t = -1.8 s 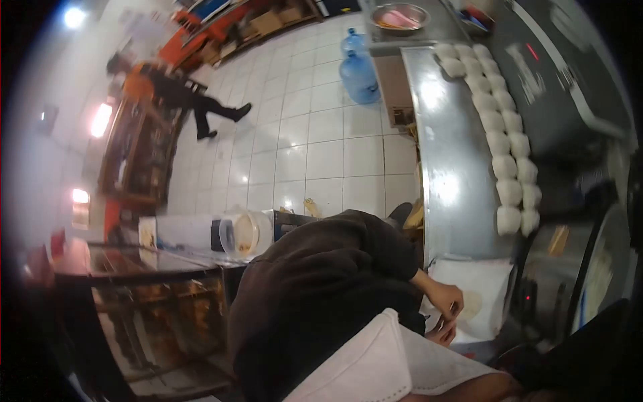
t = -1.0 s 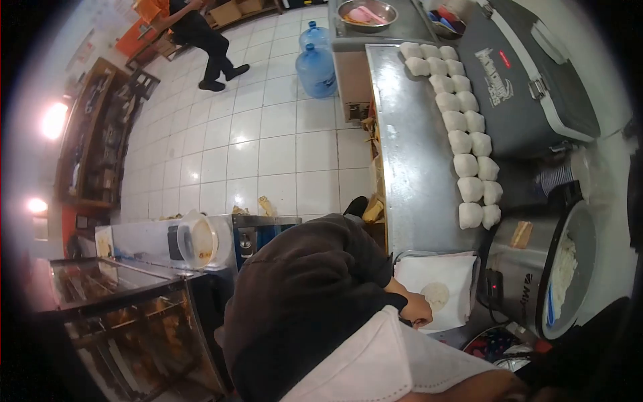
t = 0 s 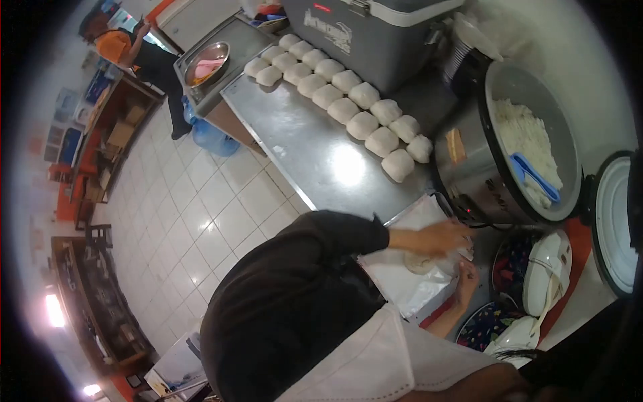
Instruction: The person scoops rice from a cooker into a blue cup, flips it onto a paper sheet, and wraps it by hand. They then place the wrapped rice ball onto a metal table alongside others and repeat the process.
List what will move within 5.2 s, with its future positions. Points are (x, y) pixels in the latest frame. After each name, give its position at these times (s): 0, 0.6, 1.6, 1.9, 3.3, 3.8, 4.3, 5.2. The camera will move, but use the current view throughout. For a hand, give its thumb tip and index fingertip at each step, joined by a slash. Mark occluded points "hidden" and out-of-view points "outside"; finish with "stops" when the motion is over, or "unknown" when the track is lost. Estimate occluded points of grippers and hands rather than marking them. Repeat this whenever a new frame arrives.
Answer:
rice portion in white paper wrapper: (419, 262) (421, 257) (428, 263) (423, 266) (427, 259) (426, 259) (417, 269) (388, 211)
left hand: (447, 256)/(468, 247) (428, 243)/(444, 241) (429, 267)/(440, 271) unknown
right hand: (459, 261)/(460, 257) (453, 268)/(459, 268) (427, 292)/(428, 287) (403, 309)/(412, 295) (435, 273)/(438, 266) (434, 276)/(438, 267) (421, 281)/(428, 275) (415, 214)/(409, 201)

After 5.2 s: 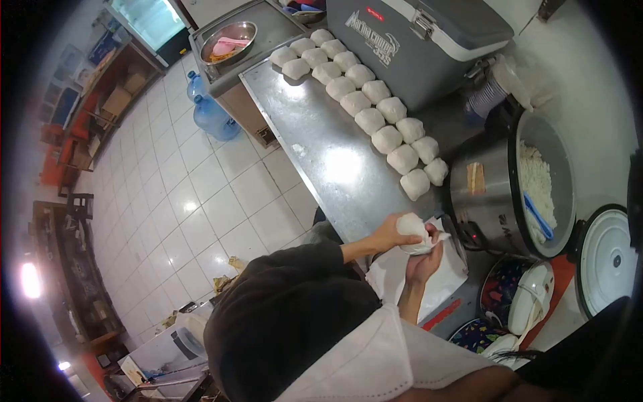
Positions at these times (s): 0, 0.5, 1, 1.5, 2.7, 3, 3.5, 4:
blue plastic rice scoop cup: (537, 217) (537, 217) (537, 217) (521, 205) (505, 155) (519, 160) (522, 158) (549, 252)
rice portion in white paper wrapper: (414, 232) (360, 151) (314, 86) (312, 77) (310, 84) stops
left hand: (420, 236)/(420, 224) (370, 149)/(362, 138) (323, 97)/(312, 74) (319, 85)/(315, 66) (505, 146)/(494, 102) (513, 142)/(502, 104) (510, 145)/(506, 107) (491, 167)/(492, 134)
right hand: (434, 236)/(430, 224) (385, 147)/(397, 141) (477, 222)/(477, 220) (538, 212)/(539, 203) (512, 178)/(515, 160) (526, 185)/(528, 162) (533, 181)/(530, 167) (535, 264)/(533, 250)

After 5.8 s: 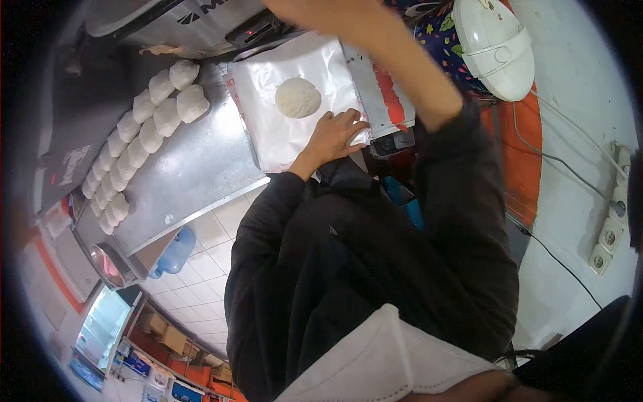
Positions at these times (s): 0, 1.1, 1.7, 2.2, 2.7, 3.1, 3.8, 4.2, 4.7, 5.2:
rice portion in white paper wrapper: (297, 97) (299, 93) (296, 91) (293, 92) (298, 94) (294, 106) (292, 98) (294, 96) (295, 102) (294, 110)
left hand: (361, 143)/(368, 124) (360, 140)/(364, 123) (351, 139)/(353, 133) (285, 96)/(296, 71) (306, 100)/(323, 86) (314, 107)/(323, 84) (273, 106)/(268, 98) (273, 112)/(271, 104) (274, 122)/(277, 108) (284, 98)/(284, 96)
right hand: outside (374, 111)/(371, 106) (312, 51)/(327, 49) (326, 70)/(327, 53) (346, 108)/(346, 98) (343, 137)/(335, 124) (327, 87)/(334, 82) (324, 86)/(324, 80) (335, 98)/(322, 93) (323, 110)/(317, 96)

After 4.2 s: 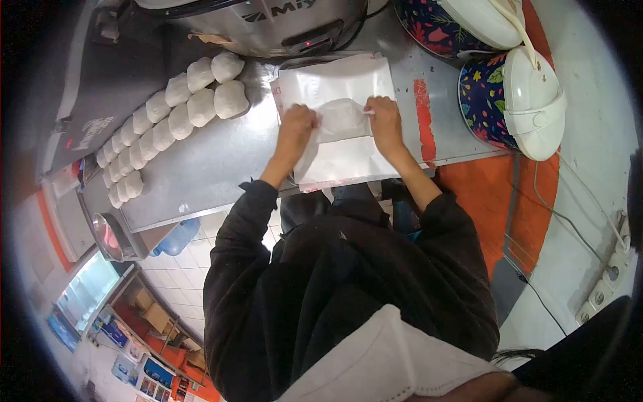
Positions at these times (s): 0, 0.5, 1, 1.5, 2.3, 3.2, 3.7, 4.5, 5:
rice portion in white paper wrapper: (341, 120) (344, 125) (346, 132) (346, 123) (218, 156) (147, 177) stops
left hand: (312, 126)/(312, 118) (312, 137)/(317, 124) (328, 117)/(327, 114) (341, 131)/(324, 115) (197, 177)/(179, 159) (146, 121)/(126, 123) (136, 20)/(135, 17) (132, 20)/(135, 14) (132, 16)/(131, 10)
right hand: (368, 113)/(369, 107) (377, 127)/(365, 119) (363, 136)/(360, 122) (352, 133)/(349, 122) (198, 130)/(208, 93) outside outside outside outside

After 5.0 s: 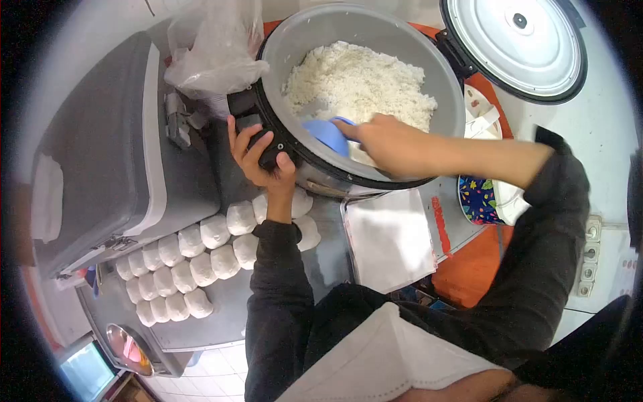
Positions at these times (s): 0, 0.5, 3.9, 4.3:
blue plastic rice scoop cup: (328, 137) (333, 105) hidden hidden
right hand: (369, 146)/(338, 120) (372, 118)/(351, 100) unknown

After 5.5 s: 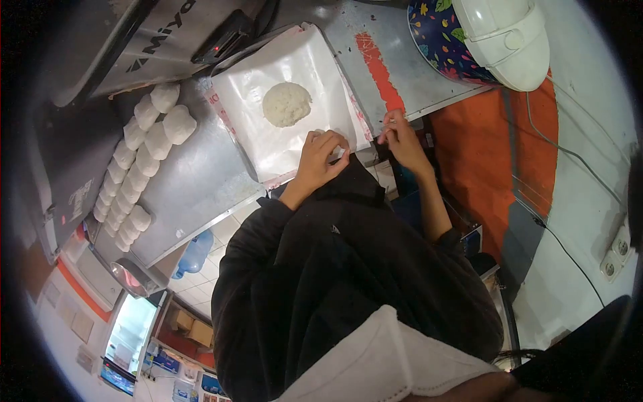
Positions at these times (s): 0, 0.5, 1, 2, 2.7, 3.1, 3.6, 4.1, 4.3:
rice portion in white paper wrapper: (286, 105) (284, 105) (286, 103) (289, 115) (283, 112) (282, 104) (288, 109) (289, 109) (291, 121)
left hand: (347, 150)/(343, 145) (340, 152)/(336, 149) (283, 82)/(273, 56) (303, 109)/(313, 83) (268, 136)/(270, 116) (255, 106)/(243, 90) (264, 134)/(267, 121) (263, 114)/(263, 108) (266, 115)/(265, 113)
right hand: (385, 127)/(384, 113) (373, 71)/(373, 46) (298, 60)/(297, 50) (345, 156)/(331, 140) (312, 87)/(320, 81) (305, 85)/(309, 74) (318, 106)/(309, 97) (309, 98)/(296, 87) (311, 109)/(303, 98)

